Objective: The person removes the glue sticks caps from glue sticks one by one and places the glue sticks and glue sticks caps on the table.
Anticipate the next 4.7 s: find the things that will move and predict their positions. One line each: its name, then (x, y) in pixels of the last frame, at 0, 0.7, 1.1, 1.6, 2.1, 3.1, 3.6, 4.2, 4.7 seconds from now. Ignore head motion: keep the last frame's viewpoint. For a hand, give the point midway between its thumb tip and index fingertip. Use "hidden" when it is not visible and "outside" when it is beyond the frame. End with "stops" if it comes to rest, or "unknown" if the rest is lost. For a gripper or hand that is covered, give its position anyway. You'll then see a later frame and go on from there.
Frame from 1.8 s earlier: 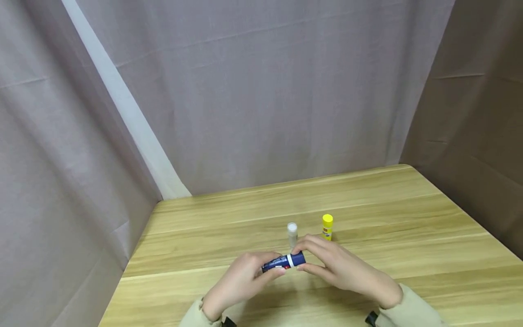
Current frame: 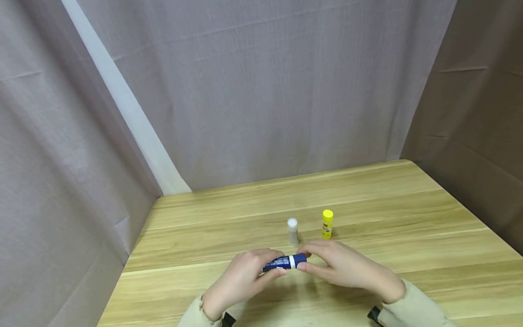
dark blue glue stick: (278, 263) (277, 265) (277, 267) (279, 266) (280, 267) (275, 269) (263, 267) (255, 266) (250, 267)
dark blue cap: (301, 260) (300, 261) (301, 263) (303, 263) (304, 265) (310, 259) (323, 249) (345, 245) (362, 241)
left hand: (296, 266) (295, 267) (294, 269) (297, 268) (298, 270) (291, 270) (280, 268) (271, 266) (266, 266)
right hand: (305, 261) (303, 262) (305, 266) (304, 265) (306, 270) (313, 264) (324, 251) (344, 245) (362, 242)

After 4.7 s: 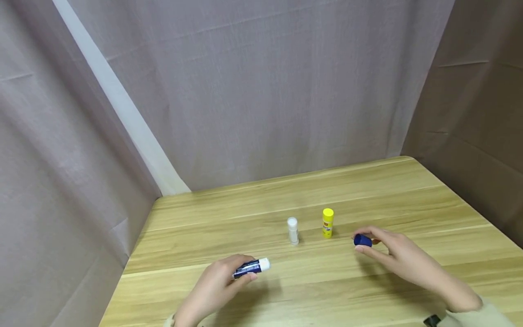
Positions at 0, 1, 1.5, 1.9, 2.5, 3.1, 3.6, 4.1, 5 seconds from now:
dark blue glue stick: (249, 268) (249, 268) (248, 268) (247, 269) (245, 265) (236, 254) (232, 252) (227, 252) (173, 256)
dark blue cap: (363, 241) (384, 240) (408, 242) (412, 244) stops
left hand: (266, 267) (265, 267) (263, 269) (263, 269) (261, 264) (252, 255) (247, 249) (243, 249) (189, 252)
right hand: (362, 242) (386, 240) (407, 243) (412, 245) stops

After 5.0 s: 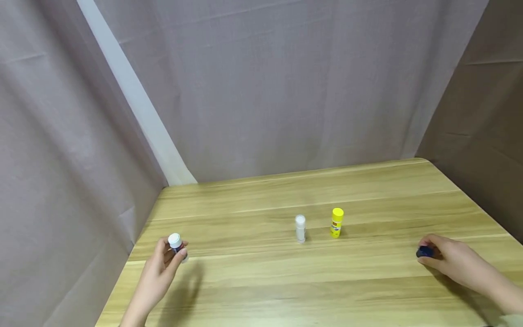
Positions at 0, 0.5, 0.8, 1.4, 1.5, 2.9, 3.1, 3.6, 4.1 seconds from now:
dark blue glue stick: (178, 248) (177, 252) (182, 258) (181, 260) (181, 259) (184, 262) stops
left hand: (194, 245) (192, 250) (196, 255) (196, 256) (196, 256) (200, 258) (197, 252) (197, 240) (225, 223)

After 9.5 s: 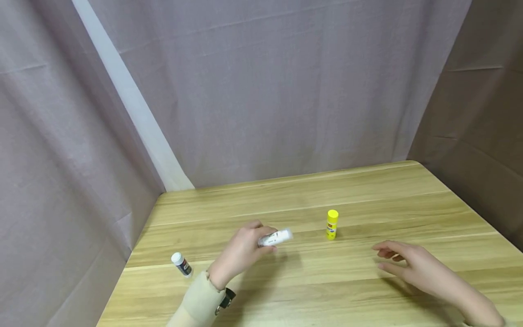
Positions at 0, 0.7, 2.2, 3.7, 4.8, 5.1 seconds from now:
white glue stick: (273, 240) (283, 251) (287, 265) (287, 265) (284, 262) (284, 261)
translucent cap: (287, 234) (297, 249) (302, 262) stops
left hand: (286, 241) (294, 253) (299, 267) (300, 266) (295, 262) (295, 263)
right hand: (381, 255) (317, 248) (302, 267) (303, 268) (302, 264) (300, 263)

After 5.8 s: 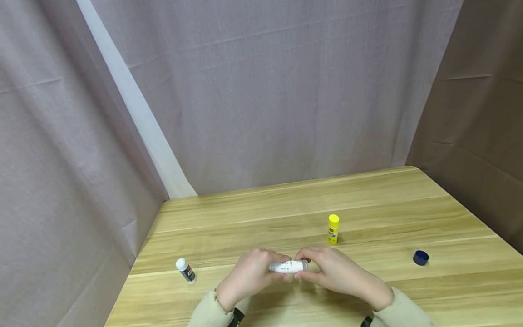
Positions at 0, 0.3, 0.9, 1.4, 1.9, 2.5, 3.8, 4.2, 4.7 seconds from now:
white glue stick: (286, 267) (286, 268) (284, 268) (281, 268) (281, 268) (279, 268) (277, 263) stops
translucent cap: (302, 265) (303, 266) (306, 266) (310, 265) (314, 265) (319, 265) (379, 252) (385, 253) (387, 255)
left hand: (298, 269) (298, 269) (296, 270) (293, 270) (293, 270) (292, 270) (288, 265) stops
right hand: (303, 271) (303, 271) (308, 270) (313, 269) (316, 266) (325, 267) (380, 253) (388, 254) (390, 257)

